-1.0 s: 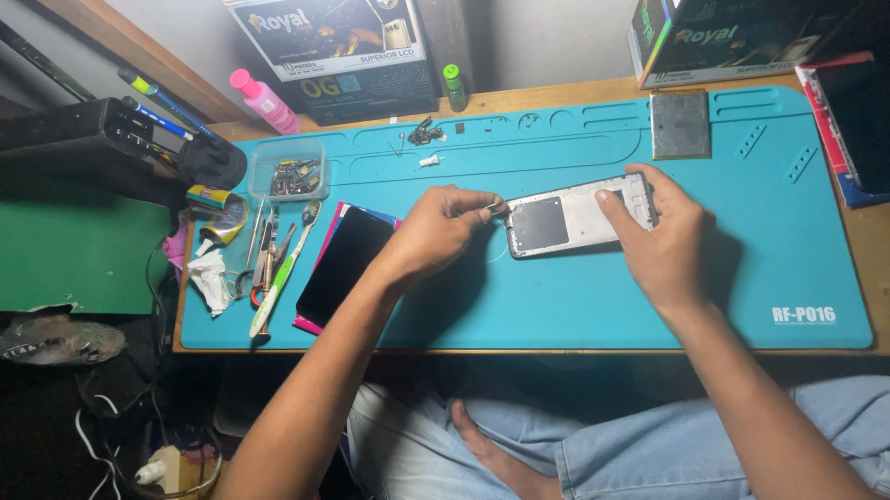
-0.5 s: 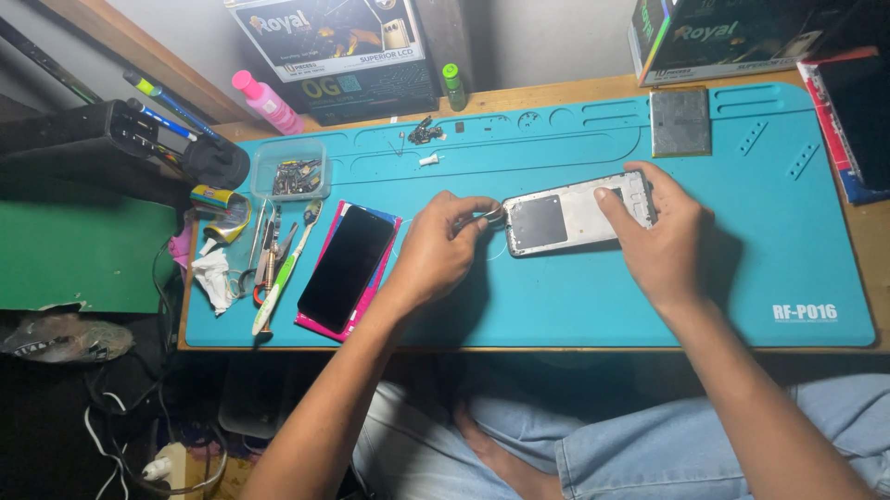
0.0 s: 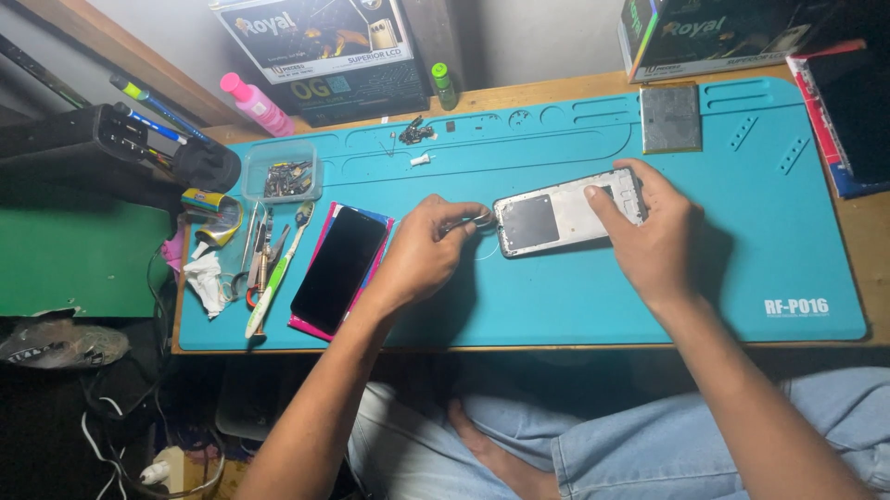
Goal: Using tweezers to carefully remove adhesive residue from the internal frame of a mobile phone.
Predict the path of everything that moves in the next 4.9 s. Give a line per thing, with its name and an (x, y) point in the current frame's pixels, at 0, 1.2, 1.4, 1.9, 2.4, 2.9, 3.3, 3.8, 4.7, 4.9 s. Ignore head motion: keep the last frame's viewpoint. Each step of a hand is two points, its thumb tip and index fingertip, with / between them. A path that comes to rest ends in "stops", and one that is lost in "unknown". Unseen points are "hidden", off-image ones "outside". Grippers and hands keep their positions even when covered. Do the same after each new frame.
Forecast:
metal tweezers: (474, 218) (467, 197) (467, 185) (483, 205) (475, 204) (467, 203) (406, 162) (424, 226) (469, 234) (470, 234)
left hand: (469, 227)/(483, 212) (500, 207)/(477, 223) (499, 201)/(482, 211) (487, 213)/(492, 206) (483, 218)/(477, 214) (474, 211)/(470, 215) (433, 171)/(429, 175) (441, 235)/(444, 218) (480, 228)/(479, 234) (480, 230)/(476, 237)

